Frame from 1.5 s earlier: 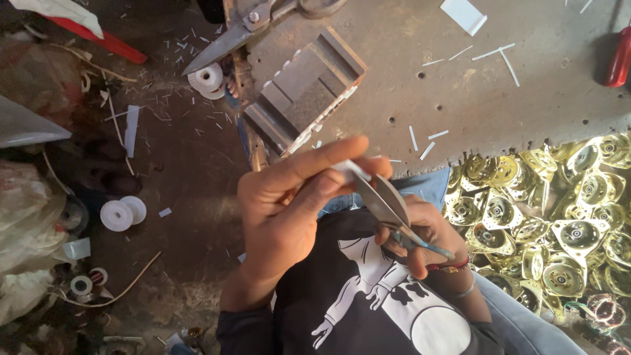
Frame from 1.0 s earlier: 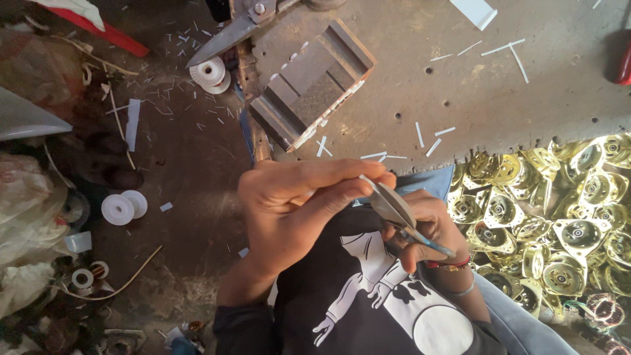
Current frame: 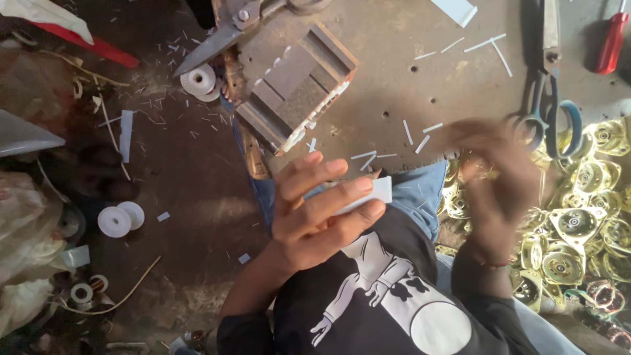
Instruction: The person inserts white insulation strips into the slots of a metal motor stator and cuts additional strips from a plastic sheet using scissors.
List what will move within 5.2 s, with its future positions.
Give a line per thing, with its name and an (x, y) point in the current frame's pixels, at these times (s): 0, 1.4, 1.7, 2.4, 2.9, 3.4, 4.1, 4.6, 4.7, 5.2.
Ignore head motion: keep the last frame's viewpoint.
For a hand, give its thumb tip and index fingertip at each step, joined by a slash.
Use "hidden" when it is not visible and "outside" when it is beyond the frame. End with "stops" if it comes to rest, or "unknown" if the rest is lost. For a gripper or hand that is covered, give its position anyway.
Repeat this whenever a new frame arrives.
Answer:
blue-handled scissors: (551, 79) (551, 79) (551, 79) (551, 79) (551, 79) (551, 79) (551, 79) (551, 79) (553, 70) (546, 92)
metal motor stator: (296, 89) (296, 89) (296, 89) (301, 80) (296, 81) (296, 83) (299, 83) (306, 77) stops
white insulation piece: (369, 193) (330, 123) (316, 116) (326, 119) (317, 112) hidden hidden hidden hidden hidden
white insulation piece: (455, 10) (455, 10) (455, 10) (455, 10) (455, 10) (455, 10) outside (405, 100) (405, 100) (412, 95)
left hand: (381, 205)/(380, 208) (268, 183)/(266, 165) (190, 95)/(208, 85) (268, 64)/(276, 73) (263, 66)/(274, 74) (281, 85)/(282, 72) (285, 79)/(286, 68) (377, 162)/(378, 145) (405, 125)/(406, 94) (406, 111)/(423, 95)
right hand: (459, 167)/(455, 149) (339, 135)/(344, 121) (331, 121)/(326, 113) (328, 137)/(336, 118) (323, 110)/(350, 111) (326, 110)/(345, 110) (438, 57)/(453, 12) (548, 126)/(556, 114) (538, 138)/(546, 123) (525, 162)/(531, 142)

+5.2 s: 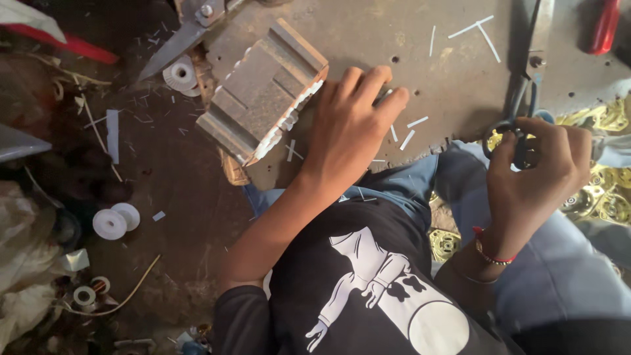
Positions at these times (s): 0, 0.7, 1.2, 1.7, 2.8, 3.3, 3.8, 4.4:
blue-handled scissors: (532, 79) (450, 133) (443, 167) (384, 212) (378, 208) (399, 221) (384, 215) (387, 215)
white insulation piece: (385, 97) (388, 114) (375, 162) (303, 160) (330, 182) (307, 146) (321, 174) (344, 192)
left hand: (383, 111)/(399, 94) (382, 117)/(371, 106) (350, 151)/(373, 137) (295, 142)/(316, 104) (324, 172)/(343, 144) (296, 147)/(265, 121) (321, 166)/(327, 132) (345, 181)/(352, 164)
right hand: (513, 154)/(519, 133) (443, 193)/(467, 160) (429, 228)/(417, 211) (420, 269)/(371, 237) (362, 264)/(368, 229) (396, 274)/(374, 217) (406, 270)/(365, 238) (404, 272)/(367, 241)

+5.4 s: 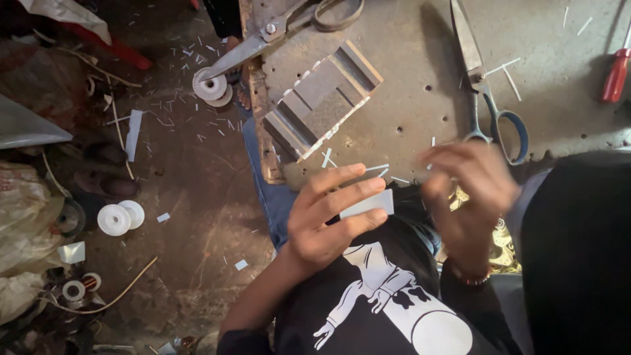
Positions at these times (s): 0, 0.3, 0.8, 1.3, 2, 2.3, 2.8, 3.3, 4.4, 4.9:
metal motor stator: (322, 100) (322, 100) (322, 100) (322, 100) (319, 94) (325, 90) (326, 90) (325, 85) (327, 91) (325, 91)
white insulation piece: (369, 204) (382, 192) (384, 215) (366, 196) (347, 113) (353, 105) (355, 112) (360, 116) stops
left hand: (381, 215)/(379, 210) (371, 202)/(370, 184) (384, 239)/(375, 211) (361, 197)/(351, 188) (306, 69)/(309, 60) (333, 76)/(335, 62) (331, 70)/(329, 65) (328, 71)/(317, 67) (331, 78)/(329, 65) (329, 79)/(327, 62)
right hand: (425, 171)/(425, 155) (401, 183)/(399, 179) (409, 205)/(410, 202) (359, 208)/(371, 185) (359, 119)/(360, 113) (353, 116)/(355, 108) (365, 127)/(366, 116) (388, 114)/(397, 108) (413, 118)/(412, 123) (414, 120)/(412, 123)

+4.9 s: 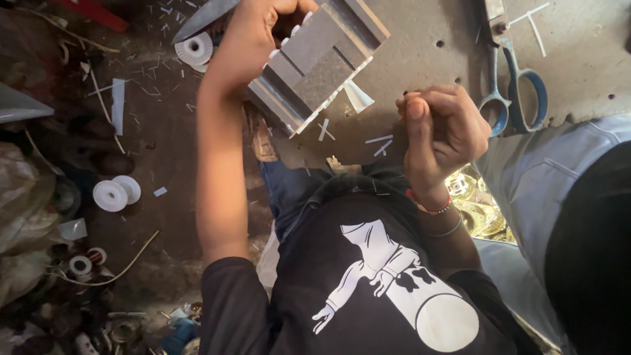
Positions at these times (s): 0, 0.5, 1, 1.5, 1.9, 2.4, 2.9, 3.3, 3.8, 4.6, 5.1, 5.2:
metal motor stator: (318, 64) (313, 65) (310, 67) (314, 69) (314, 69) (315, 70) (316, 73) (309, 72) (306, 73) (317, 66) stops
left hand: (322, 50)/(319, 29) (319, 46)/(314, 29) (303, 29)/(287, 6) (295, 16)/(281, 10) (294, 9)/(285, 24) (287, 3)/(287, 18) outside/(286, 23) (272, 3)/(275, 18) (266, 12)/(255, 27) outside/(287, 19) (286, 1)/(291, 15) (297, 11)/(301, 15)
right hand: (419, 98)/(416, 101) (411, 96)/(410, 102) (405, 97)/(406, 102) (406, 98)/(410, 105) (406, 101)/(411, 107) (401, 105)/(408, 109) (405, 103)/(411, 107) (402, 102)/(406, 109) (400, 103)/(409, 109) (408, 99)/(414, 106) (349, 118)/(374, 85) (343, 121)/(361, 87)

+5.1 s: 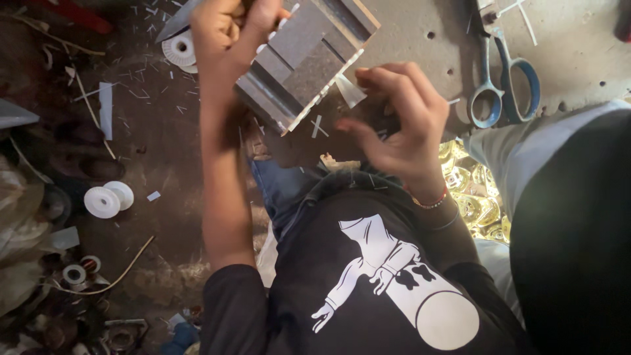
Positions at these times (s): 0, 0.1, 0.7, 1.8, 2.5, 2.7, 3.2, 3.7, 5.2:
metal motor stator: (308, 61) (308, 62) (302, 65) (296, 35) stops
white insulation piece: (349, 92) (349, 94) (345, 91) (349, 71) (371, 53) (369, 58) (382, 38) (384, 44) (341, 72)
white insulation piece: hidden hidden hidden hidden hidden hidden (374, 165) (398, 128) (215, 17)
left hand: outside/(278, 13) (284, 9)/(289, 13) outside/(270, 8) (323, 96)/(322, 85) (336, 107)/(335, 100) (337, 110)/(337, 105) (377, 165)/(369, 169) (392, 128)/(377, 122) (204, 10)/(212, 11)
right hand: (342, 116)/(365, 80) (336, 119)/(352, 84) (342, 104)/(359, 84) (379, 73)/(388, 72) (383, 69)/(394, 61) (380, 71)/(391, 64) (379, 68)/(392, 61) (384, 81)/(391, 58) (345, 93)/(355, 72)

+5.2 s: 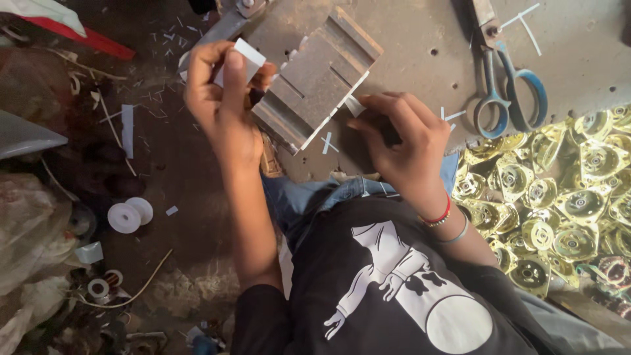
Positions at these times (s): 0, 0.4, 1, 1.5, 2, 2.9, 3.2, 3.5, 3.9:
metal motor stator: (315, 81) (310, 85) (304, 82) (302, 83) (289, 85) (315, 71) (394, 5) (367, 15) (367, 15)
white insulation piece: (354, 106) (348, 109) (344, 103) (339, 98) hidden hidden hidden hidden hidden
white insulation piece: (245, 59) (260, 63) (264, 58) (227, 86) (182, 119) (423, 118) (427, 123) (381, 139) hidden
left hand: (236, 55)/(241, 54) (256, 56)/(252, 39) (295, 76)/(301, 54) (295, 64)/(302, 54) (189, 111)/(164, 99) (257, 55)/(271, 100) outside (272, 150)/(217, 101) (292, 188)/(218, 131)
right hand: (356, 120)/(365, 102) (355, 124)/(361, 108) (359, 101)/(373, 102) (353, 91)/(365, 94) (340, 159)/(359, 156) (448, 107)/(447, 118) (447, 111)/(450, 120) (381, 142)/(393, 133) (328, 175)/(312, 150)

